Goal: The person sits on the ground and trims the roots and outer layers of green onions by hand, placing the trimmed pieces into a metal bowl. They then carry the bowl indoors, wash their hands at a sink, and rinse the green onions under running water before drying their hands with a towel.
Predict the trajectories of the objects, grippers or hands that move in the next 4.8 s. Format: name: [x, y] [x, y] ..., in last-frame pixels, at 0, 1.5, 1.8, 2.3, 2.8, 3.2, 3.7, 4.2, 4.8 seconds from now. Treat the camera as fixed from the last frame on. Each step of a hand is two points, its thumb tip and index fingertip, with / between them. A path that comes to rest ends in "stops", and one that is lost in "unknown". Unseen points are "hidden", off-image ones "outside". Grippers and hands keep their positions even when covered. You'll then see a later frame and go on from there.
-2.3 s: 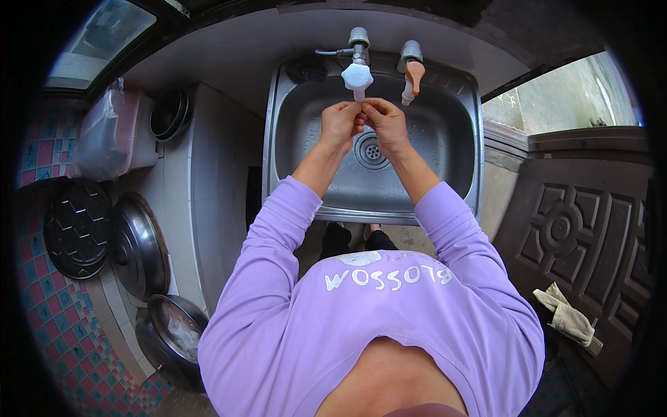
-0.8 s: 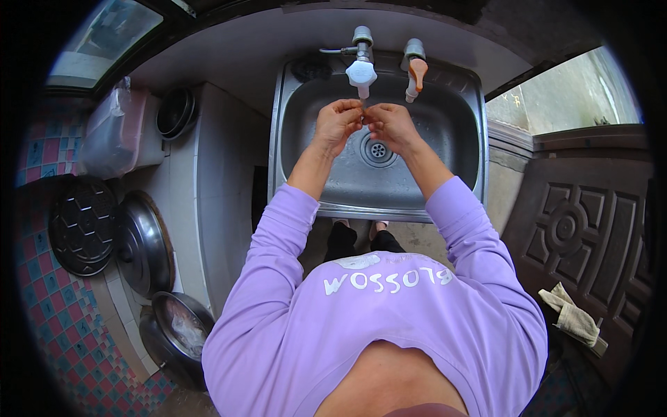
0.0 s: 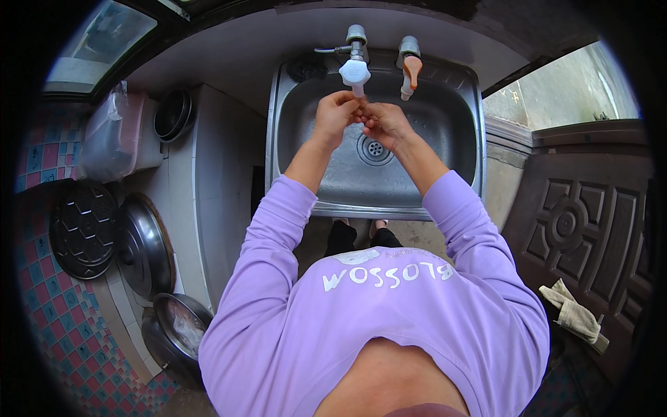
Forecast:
left hand: [360, 105]/[363, 98] [364, 123]/[365, 99] [363, 107]/[362, 104] [365, 109]/[363, 111] [357, 105]/[361, 107] [360, 105]/[363, 108] [355, 107]/[361, 110] [358, 115]/[361, 118] [355, 107]/[359, 112]
right hand: [362, 108]/[360, 112] [361, 126]/[362, 131] [362, 110]/[362, 112] [361, 109]/[366, 110] [360, 100]/[360, 104] [360, 105]/[362, 108] [358, 111]/[359, 113] [363, 114]/[361, 120] [358, 110]/[358, 116]

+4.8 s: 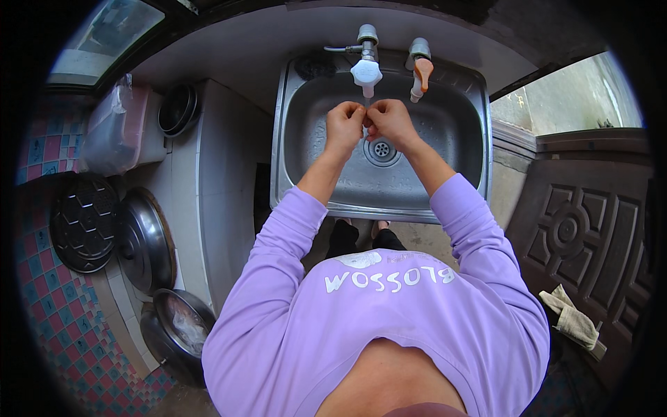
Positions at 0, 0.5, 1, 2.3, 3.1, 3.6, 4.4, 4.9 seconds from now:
left hand: [363, 107]/[367, 112] [368, 99]/[370, 100] [370, 112]/[372, 115] [370, 113]/[368, 114] [372, 118]/[370, 113] [363, 112]/[367, 117] [367, 115]/[368, 121] [356, 106]/[355, 113]
right hand: [366, 110]/[365, 116] [367, 99]/[367, 102] [376, 114]/[372, 114] [373, 104]/[375, 102] [375, 113]/[376, 117] [370, 114]/[370, 108] [370, 114]/[373, 110] [355, 106]/[358, 101]

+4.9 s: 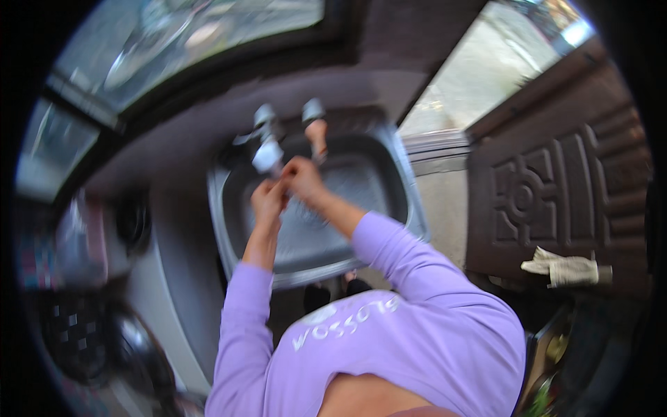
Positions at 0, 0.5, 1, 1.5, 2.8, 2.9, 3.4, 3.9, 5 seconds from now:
left hand: [284, 180]/[285, 186] [275, 167]/[286, 168] [275, 163]/[283, 164] [292, 172]/[295, 171] [279, 143]/[255, 150] [289, 146]/[268, 142] [413, 209]/[409, 189] [476, 274]/[481, 261] [543, 352]/[543, 349]
right hand: [284, 180]/[285, 175] [281, 182]/[278, 177] [284, 173]/[279, 176] [281, 162]/[275, 170] [276, 210]/[283, 194] [300, 213]/[307, 196] [461, 298]/[469, 286] [446, 400]/[446, 402] [531, 398]/[534, 397]

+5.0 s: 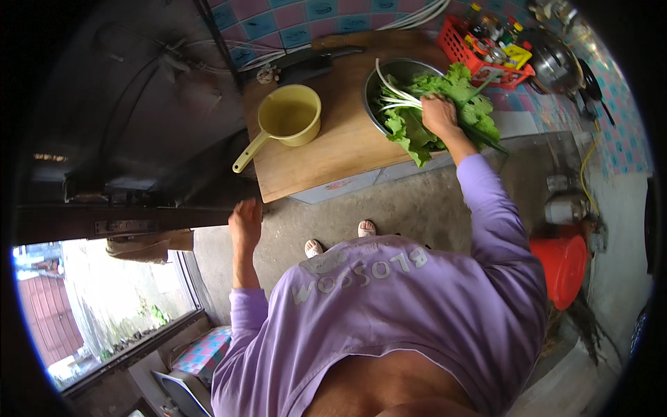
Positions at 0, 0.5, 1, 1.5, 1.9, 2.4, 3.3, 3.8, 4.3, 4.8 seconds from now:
bunch of green onions: [442, 108] [457, 88] [494, 68] [541, 119] [568, 156] [543, 143] [177, 384] [181, 401] [188, 398] [191, 399]
yellow plastic water ladle: [289, 117] [286, 117] [273, 90] [276, 85] [276, 85] [276, 85] hidden hidden hidden hidden
left hand: [258, 204]/[252, 207] [274, 141]/[264, 116] [259, 106]/[249, 81] [362, 81]/[363, 75] [405, 86]/[404, 84] [364, 55]/[371, 53] [212, 394]/[216, 390] outside [174, 411]/[176, 415] [190, 405]/[189, 401]
right hand: [426, 111]/[426, 103] [436, 81]/[444, 78] [474, 60]/[476, 66] [528, 109]/[522, 112] [564, 148]/[558, 150] [534, 137]/[529, 139] [169, 380]/[180, 378] [187, 411]/[188, 405] [190, 405]/[192, 402] [194, 404]/[194, 399]

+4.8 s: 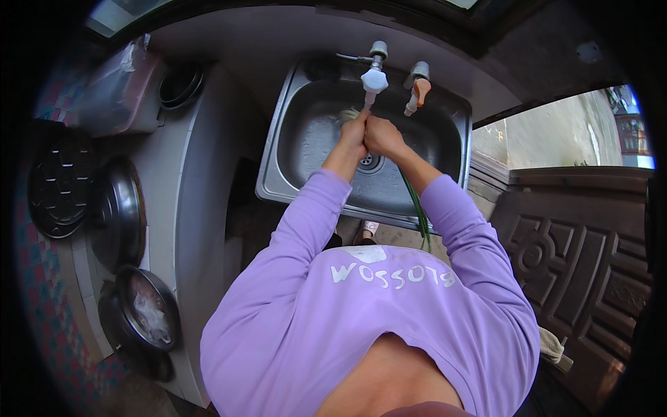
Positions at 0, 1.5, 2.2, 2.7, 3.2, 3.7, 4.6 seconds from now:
bunch of green onions: [388, 146] [388, 143] [402, 142] [405, 147] [385, 146] [394, 147] [370, 124]
left hand: [363, 107]/[372, 114] [367, 106]/[376, 112] [353, 112]/[360, 120] [360, 100]/[362, 100] [337, 97]/[333, 107] [379, 108]/[385, 115] [354, 135]/[354, 111]
right hand: [364, 128]/[370, 129] [368, 121]/[365, 128] [375, 129]/[381, 128] [384, 135]/[392, 134] [366, 114]/[365, 122] [371, 120]/[379, 122] [351, 133]/[352, 121]

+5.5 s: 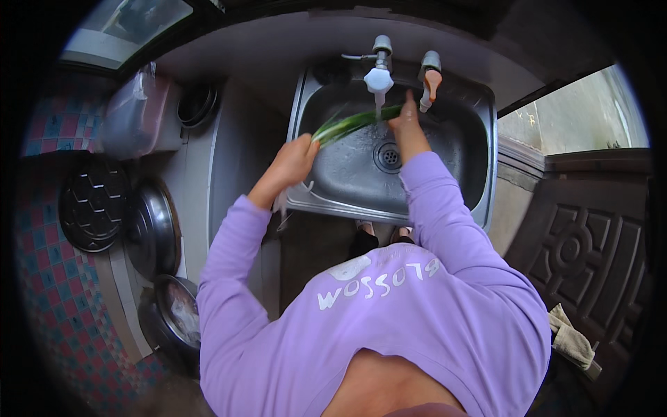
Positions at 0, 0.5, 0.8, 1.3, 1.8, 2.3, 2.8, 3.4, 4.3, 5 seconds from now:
bunch of green onions: [336, 129] [365, 128] [326, 139] [314, 135] [339, 142] [287, 167] [377, 129] [266, 168] [355, 137] [356, 123]
left hand: [318, 141]/[310, 150] [362, 135]/[353, 140] [314, 152]/[301, 158] [307, 145]/[298, 151] [335, 157]/[323, 159] [267, 180]/[258, 186] [374, 141]/[365, 140] [244, 187]/[237, 196] [353, 134]/[355, 150] [358, 124]/[353, 137]
right hand: [408, 92]/[392, 98] [376, 103]/[374, 106] [352, 99]/[355, 104] [437, 121]/[440, 132] [355, 109]/[356, 111] [429, 108]/[425, 108] [376, 104]/[373, 104] [431, 100]/[422, 104] [381, 106]/[375, 106] [364, 99]/[359, 103]

